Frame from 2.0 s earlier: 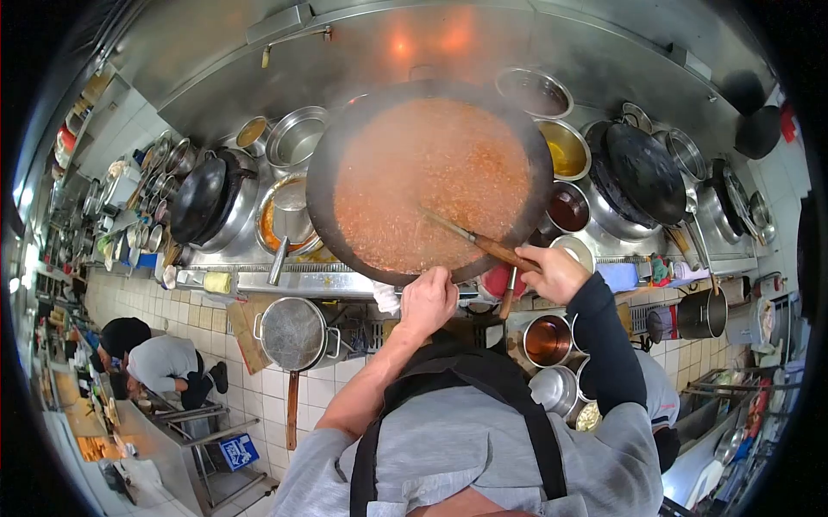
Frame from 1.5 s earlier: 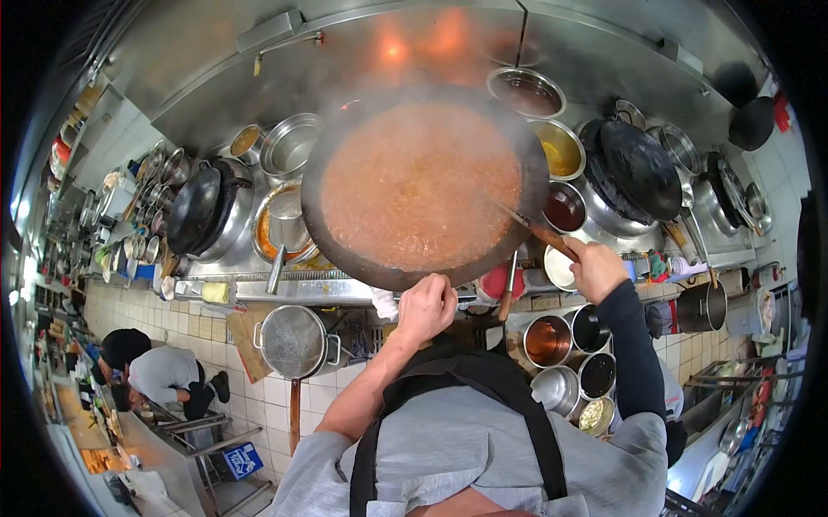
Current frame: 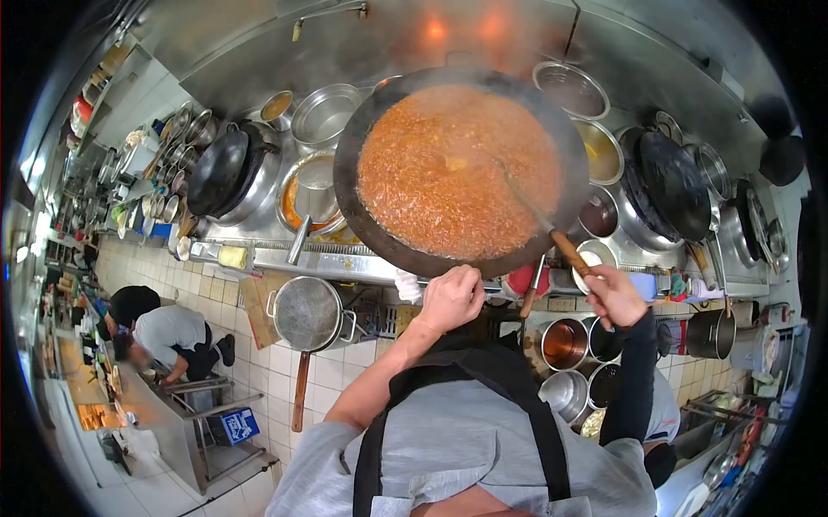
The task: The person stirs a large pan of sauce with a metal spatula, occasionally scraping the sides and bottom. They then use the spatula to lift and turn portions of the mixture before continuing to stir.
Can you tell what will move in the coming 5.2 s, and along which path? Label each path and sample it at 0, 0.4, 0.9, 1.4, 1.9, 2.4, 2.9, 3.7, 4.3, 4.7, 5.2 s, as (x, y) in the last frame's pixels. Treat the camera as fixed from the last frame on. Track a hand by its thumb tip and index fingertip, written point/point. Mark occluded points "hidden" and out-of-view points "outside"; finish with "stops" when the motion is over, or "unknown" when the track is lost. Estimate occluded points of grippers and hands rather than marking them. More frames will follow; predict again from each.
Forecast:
metal spatula with wooden handle: (538, 216) (522, 221) (513, 222) (516, 216) (535, 207) (551, 201) (553, 202) (562, 188) stops
right hand: (585, 281)/(581, 280) (558, 292)/(546, 290) (537, 294)/(539, 292) (546, 296)/(553, 276) (551, 297)/(560, 276) (542, 290)/(549, 286) (546, 287)/(555, 287) (556, 277)/(561, 275) stops

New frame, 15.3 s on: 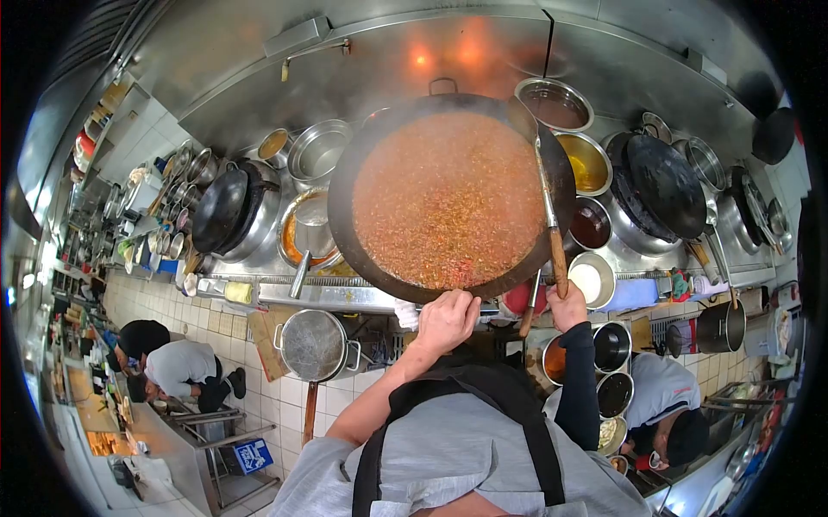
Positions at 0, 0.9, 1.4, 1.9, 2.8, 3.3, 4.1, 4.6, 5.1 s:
metal spatula with wooden handle: (549, 204) (549, 204) (550, 206) (549, 205) (549, 204) (548, 204) (535, 224) (472, 261) (463, 270)
right hand: (548, 293)/(552, 293) (549, 294)/(551, 293) (549, 293)/(552, 293) (549, 293)/(551, 294) (549, 293)/(552, 293) (549, 293)/(552, 293) (549, 317)/(552, 309) (537, 318)/(534, 301) (535, 320)/(539, 317)

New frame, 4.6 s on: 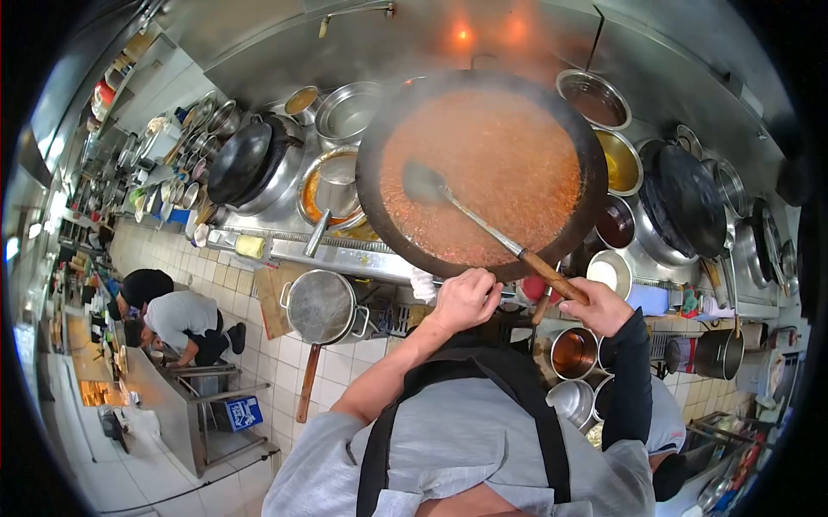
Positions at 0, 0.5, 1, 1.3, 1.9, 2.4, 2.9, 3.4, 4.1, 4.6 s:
metal spatula with wooden handle: (502, 239) (493, 248) (496, 251) (497, 252) (500, 247) (499, 237) (485, 217) (464, 202) (548, 230) (533, 275)
right hand: (560, 306)/(558, 289) (558, 309)/(561, 306) (563, 312)/(563, 304) (569, 313)/(567, 294) (583, 303)/(579, 273) (592, 285)/(585, 253) (590, 250)/(581, 230) (565, 241)/(561, 220) (640, 288)/(637, 269) (619, 321)/(604, 321)

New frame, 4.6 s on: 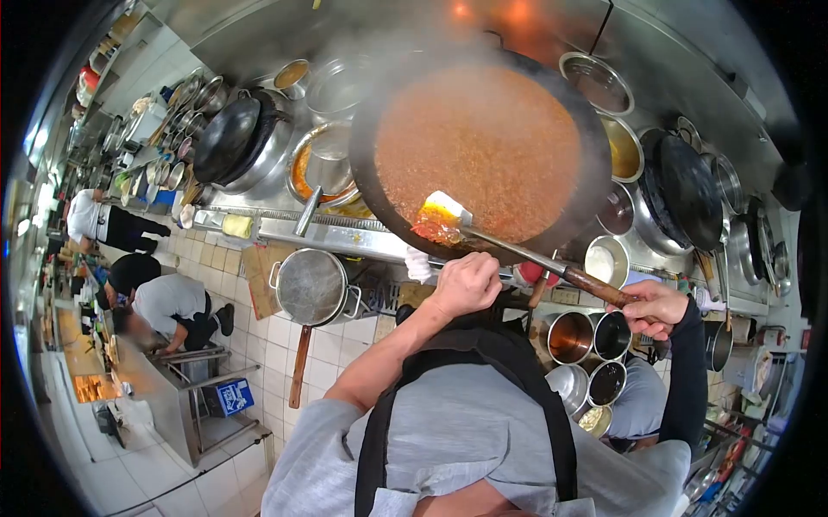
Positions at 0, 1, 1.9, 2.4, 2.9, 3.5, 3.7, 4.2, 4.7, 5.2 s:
metal spatula with wooden handle: (538, 260) (504, 215) (498, 214) (492, 208) (466, 162) (474, 184) (510, 191) (610, 259) (541, 252) (507, 186)
right hand: (624, 312)/(609, 310) (583, 288)/(581, 260) (593, 272)/(582, 242) (595, 261)/(580, 226) (587, 182)/(569, 162) (551, 241)/(546, 207) (589, 249)/(580, 215) (703, 335)/(699, 289) (616, 318)/(614, 281) (553, 260)/(555, 245)

